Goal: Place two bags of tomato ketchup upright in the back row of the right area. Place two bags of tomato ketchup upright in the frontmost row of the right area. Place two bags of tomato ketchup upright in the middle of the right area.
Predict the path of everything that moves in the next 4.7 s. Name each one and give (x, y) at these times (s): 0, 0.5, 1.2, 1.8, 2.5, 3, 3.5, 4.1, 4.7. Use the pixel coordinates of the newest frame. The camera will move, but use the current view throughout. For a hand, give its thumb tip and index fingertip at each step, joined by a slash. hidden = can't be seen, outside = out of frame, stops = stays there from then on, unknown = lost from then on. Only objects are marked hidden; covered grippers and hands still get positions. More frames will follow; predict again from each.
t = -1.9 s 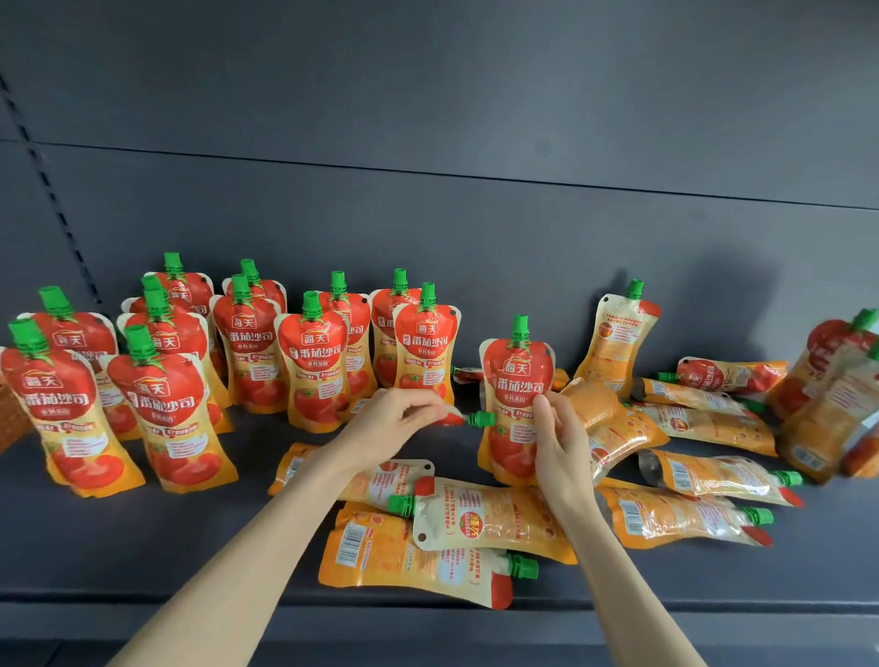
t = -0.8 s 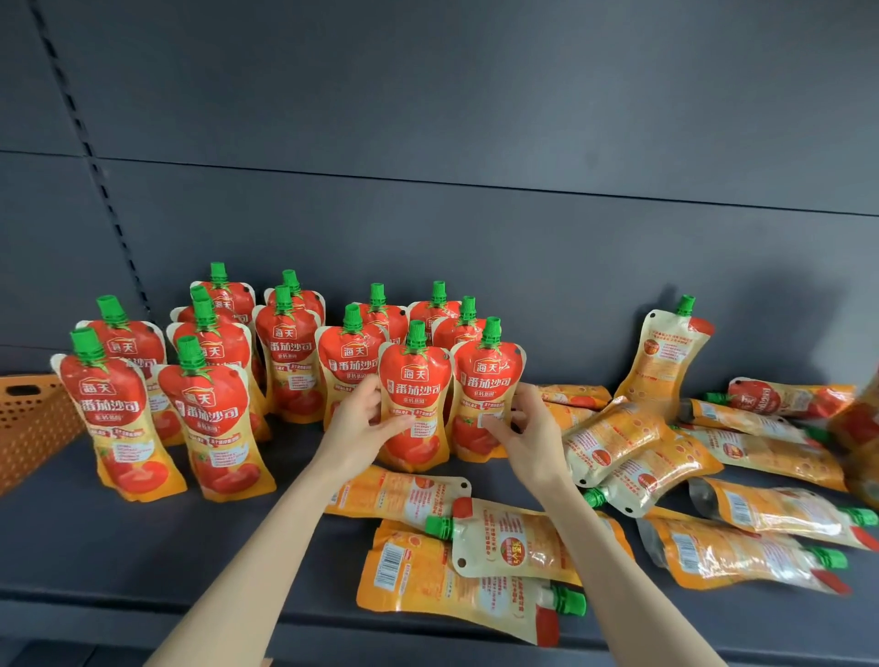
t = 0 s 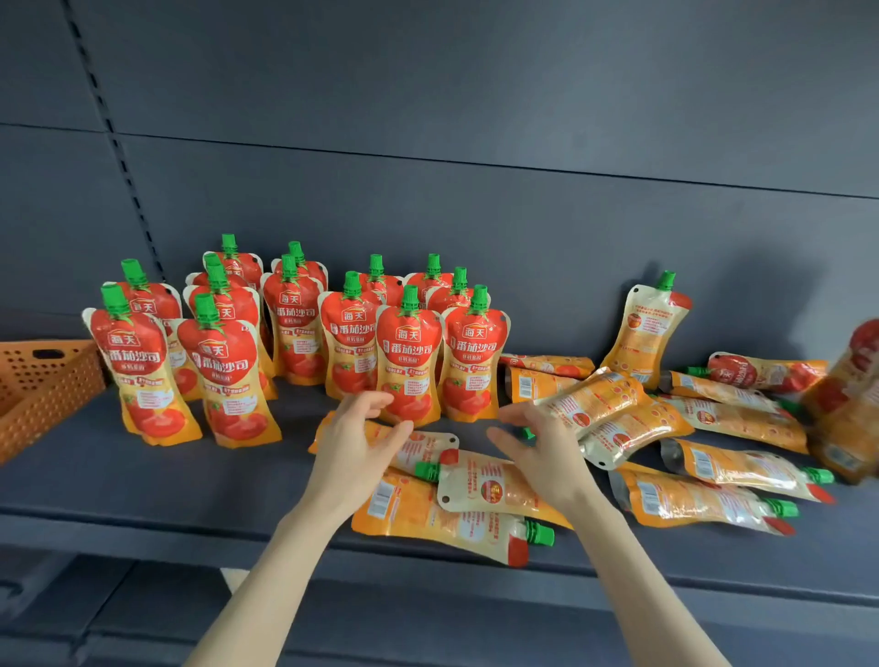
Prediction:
ketchup pouch with green cap: (439, 523) (447, 533) (384, 479) (203, 427) (190, 411) (198, 410) (178, 413) stops
ketchup pouch with green cap: (497, 488) (506, 497) (495, 453) (287, 430) (273, 422) (284, 420) stops
ketchup pouch with green cap: (391, 444) (391, 444) (391, 444) (391, 444) (391, 444) (391, 444) (391, 444) (391, 444) (440, 455)
left hand: (410, 417)/(394, 389) (469, 570)/(433, 459) (357, 488)/(381, 480) (199, 455)/(214, 416) (190, 467)/(185, 416) (196, 469)/(181, 419) (157, 485)/(138, 447) (452, 498)/(444, 459) (521, 485)/(510, 445)
right hand: (490, 426)/(493, 410) (494, 510)/(507, 461) (511, 424)/(483, 434) (276, 431)/(305, 414) (258, 462)/(282, 424) (272, 475)/(298, 438) (304, 484)/(320, 458) (532, 460)/(526, 455) (585, 463)/(587, 429)

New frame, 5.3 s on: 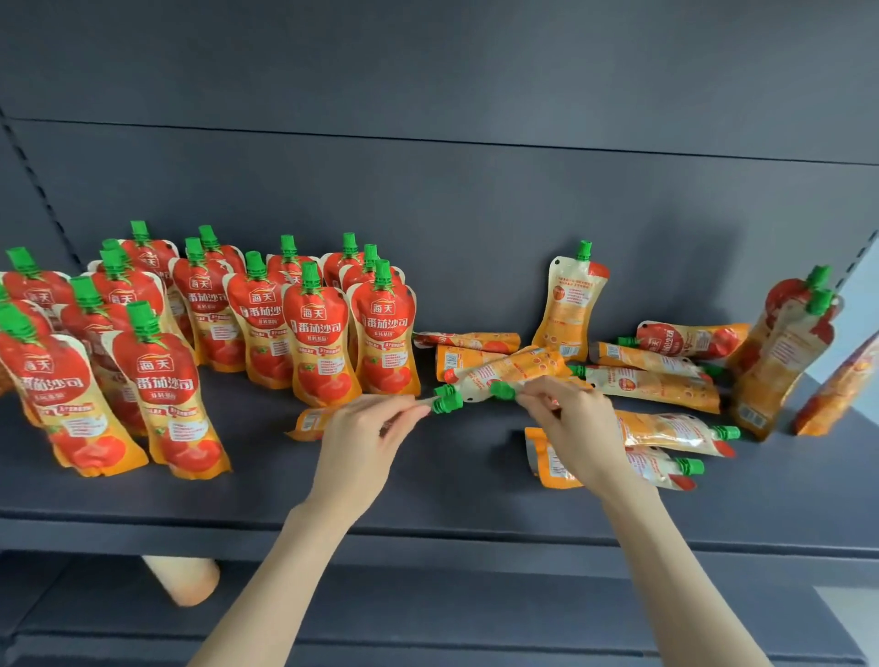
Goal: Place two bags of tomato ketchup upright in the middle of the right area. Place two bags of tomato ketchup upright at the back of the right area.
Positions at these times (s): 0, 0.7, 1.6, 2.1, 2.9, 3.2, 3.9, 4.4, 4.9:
ketchup pouch with green cap: (364, 417) (315, 381) (308, 371) stops
ketchup pouch with green cap: (566, 395) (401, 376) (396, 372) (394, 371) (389, 369) stops
left hand: (424, 410)/(424, 398) (268, 312)/(291, 315) (313, 402)/(291, 372) (314, 402)/(290, 371) (310, 409)/(284, 368) (313, 438)/(304, 404) (515, 370)/(514, 360) (505, 333)/(474, 319) (483, 322)/(454, 325)
right hand: (522, 393)/(522, 396) (424, 311)/(415, 320) (376, 406)/(414, 375) (377, 405)/(407, 377) (373, 405)/(406, 376) (393, 409)/(417, 386) (571, 355)/(561, 352) (576, 315)/(585, 306) (565, 317)/(572, 308)

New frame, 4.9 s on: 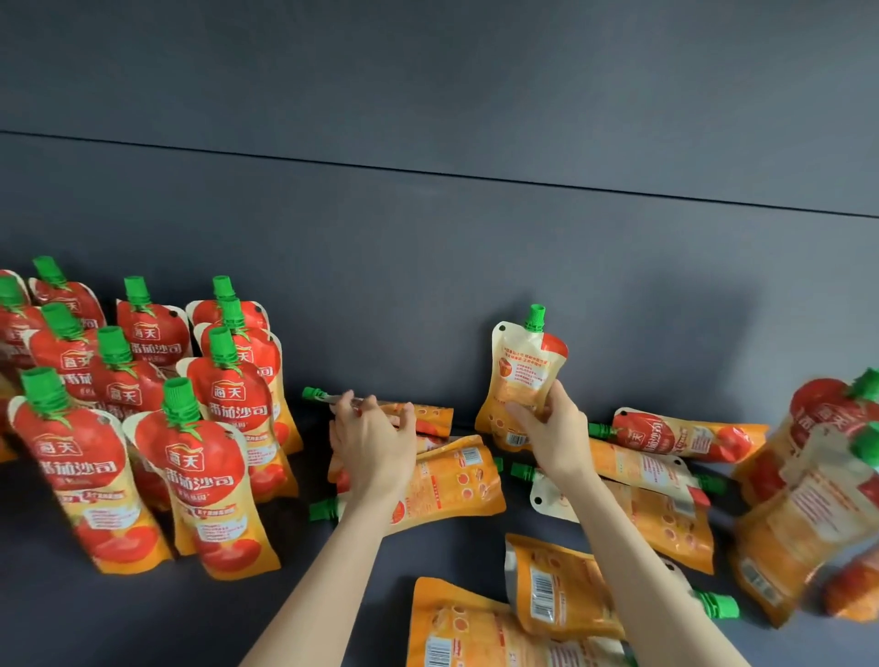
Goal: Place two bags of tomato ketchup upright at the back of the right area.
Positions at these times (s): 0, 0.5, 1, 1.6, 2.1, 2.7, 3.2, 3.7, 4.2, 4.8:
ketchup pouch with green cap: (391, 414) (430, 371) (470, 389) (463, 382) (468, 399) (433, 364) (430, 359) (430, 376) stops
ketchup pouch with green cap: (522, 384) (524, 384) (528, 386) (514, 393) (519, 403) (524, 390) (518, 367) (518, 379) (510, 390) (510, 388)
left hand: (400, 399)/(368, 396) (449, 367)/(431, 341) (471, 362)/(443, 340) (473, 355)/(472, 335) (468, 355)/(484, 349) (450, 356)/(421, 336) (433, 361)/(417, 342) (435, 373)/(419, 351) (434, 385)/(416, 357) (429, 404)/(391, 363)
right hand: (511, 398)/(525, 384) (512, 397)/(524, 377) (509, 393)/(522, 373) (542, 362)/(508, 360) (505, 355)/(512, 357) (516, 346)/(545, 346) (511, 341)/(532, 337) (519, 342)/(535, 339) (494, 396)/(517, 365) (509, 406)/(540, 382)

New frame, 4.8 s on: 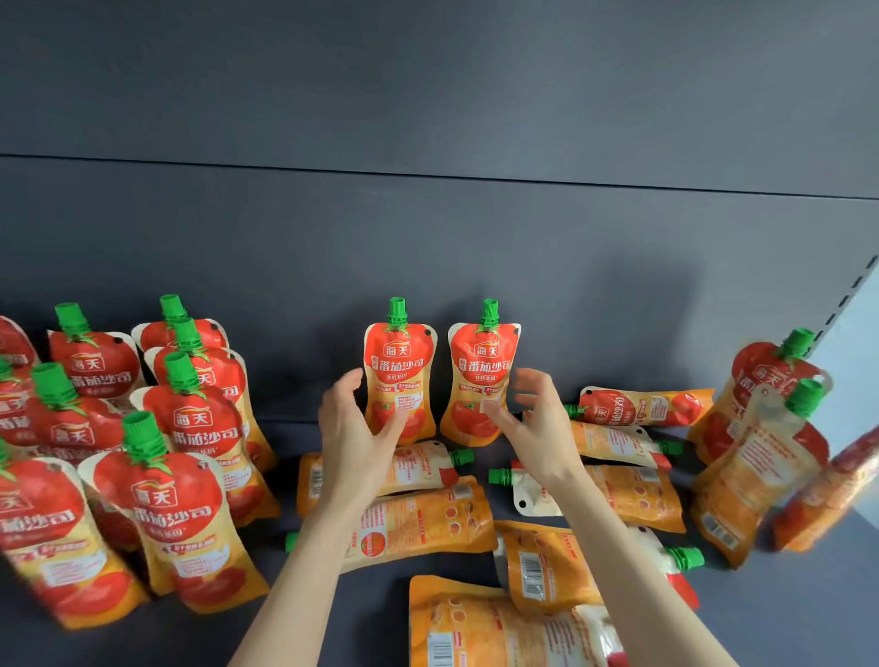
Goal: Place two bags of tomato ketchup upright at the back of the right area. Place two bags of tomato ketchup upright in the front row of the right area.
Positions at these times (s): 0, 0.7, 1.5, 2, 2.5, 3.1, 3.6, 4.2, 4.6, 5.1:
ketchup pouch with green cap: (515, 630) (544, 642) outside outside outside (518, 640) (516, 589) (607, 517) (609, 517) (620, 520)
ketchup pouch with green cap: (577, 567) (591, 570) (607, 639) (610, 638) outside (635, 563) (634, 529) (736, 535) (729, 526) (737, 530)
left hand: (405, 406)/(362, 369) (573, 611)/(514, 532) outside/(544, 624) outside outside/(546, 665) (496, 632)/(489, 570) (547, 614)/(501, 560) (605, 581)/(563, 510) (599, 575)/(557, 511) (574, 637)/(563, 596)
right hand: (484, 398)/(511, 371) (584, 608)/(574, 539) outside/(651, 614) outside/(703, 666) (811, 665)/(845, 644) (623, 519)/(650, 482) (622, 577)/(636, 541) (715, 600)/(740, 553) (712, 595)/(743, 542) (771, 641)/(764, 607)

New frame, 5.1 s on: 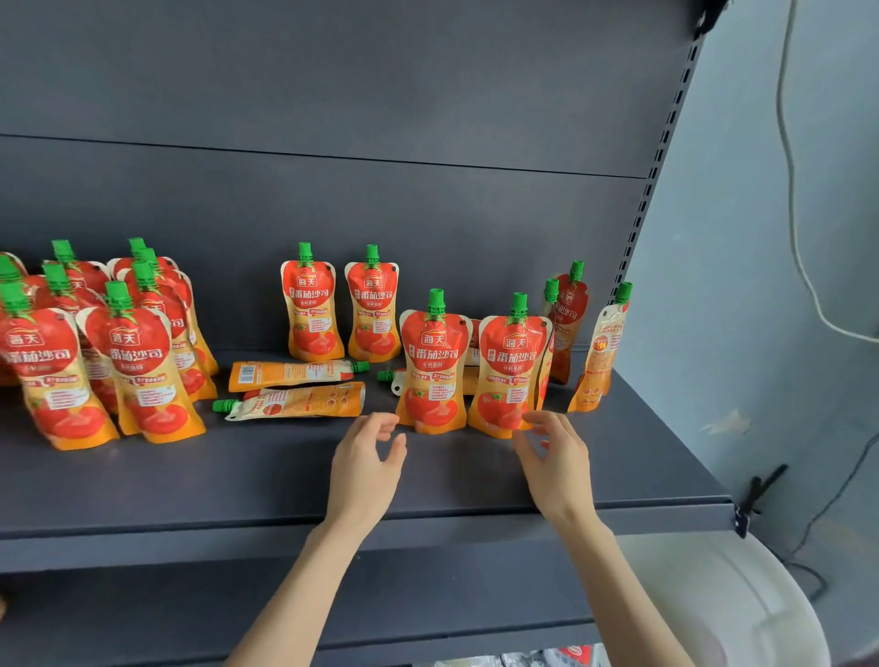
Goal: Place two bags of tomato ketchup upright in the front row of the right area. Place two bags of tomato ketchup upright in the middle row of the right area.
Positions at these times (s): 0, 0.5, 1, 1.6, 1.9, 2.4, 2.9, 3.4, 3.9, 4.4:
ketchup pouch with green cap: (297, 403) (297, 403) (290, 399) (303, 373) (322, 339) (337, 335) (346, 332) (329, 337) (335, 329) (329, 327)
ketchup pouch with green cap: (293, 373) (293, 373) (293, 373) (293, 373) (295, 370) (303, 379) (307, 369) (282, 348) (281, 339) (270, 336)
left hand: (400, 433)/(397, 413) (277, 411)/(278, 403) (272, 381)/(273, 366) (258, 384)/(245, 346) (294, 371)/(283, 349) (300, 375)/(290, 358) (292, 374)/(282, 362) (271, 343)/(270, 331) (275, 340)/(265, 333) (279, 349)/(258, 329)
right hand: (516, 427)/(520, 413) (372, 410)/(365, 405) (282, 415)/(313, 383) (316, 382)/(333, 373) (339, 351)/(334, 351) (354, 346)/(345, 349) (367, 345)/(346, 344) (346, 340)/(335, 344) (334, 339)/(342, 331) (315, 352)/(335, 323)

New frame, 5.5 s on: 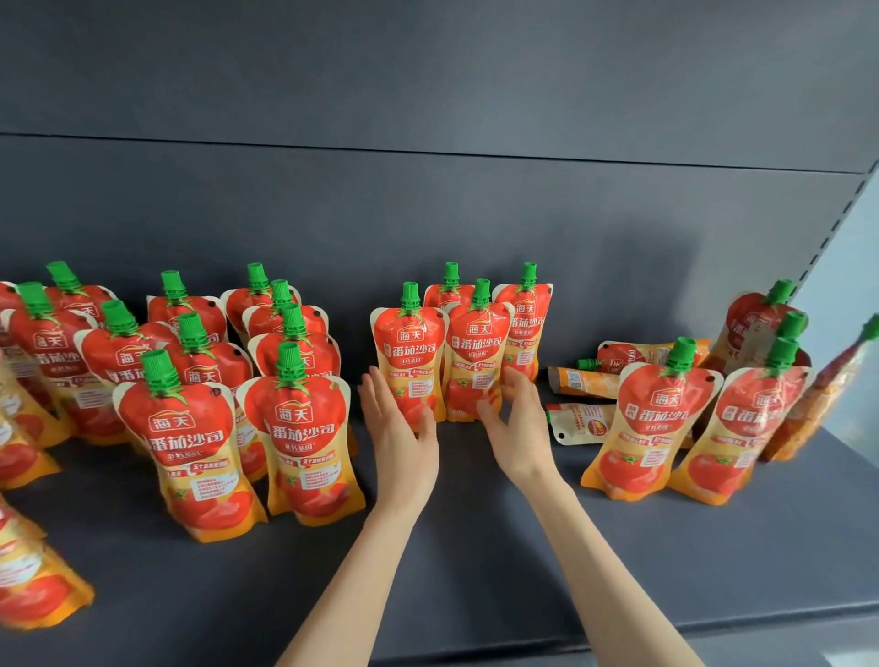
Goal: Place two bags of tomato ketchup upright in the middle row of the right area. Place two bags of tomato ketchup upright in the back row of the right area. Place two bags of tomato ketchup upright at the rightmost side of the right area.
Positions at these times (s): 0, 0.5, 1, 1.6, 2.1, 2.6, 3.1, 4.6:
ketchup pouch with green cap: (651, 428) (651, 428) (663, 429) (654, 451) (425, 479) (359, 486) (354, 494) hidden
ketchup pouch with green cap: (742, 432) (742, 432) (746, 433) (720, 441) (511, 453) (456, 458) (454, 458) hidden
left hand: (428, 400)/(374, 362) (569, 460)/(572, 435) (690, 455)/(615, 416) (659, 471)/(628, 461) (428, 502)/(408, 481) (368, 512)/(344, 479) (376, 562)/(351, 536) (829, 330)/(815, 304)
right hand: (481, 396)/(499, 366) (652, 457)/(652, 446) (787, 459)/(793, 428) (723, 455)/(742, 469) (511, 466)/(530, 476) (449, 483)/(459, 467) (529, 494)/(531, 469) (875, 335)/(873, 331)

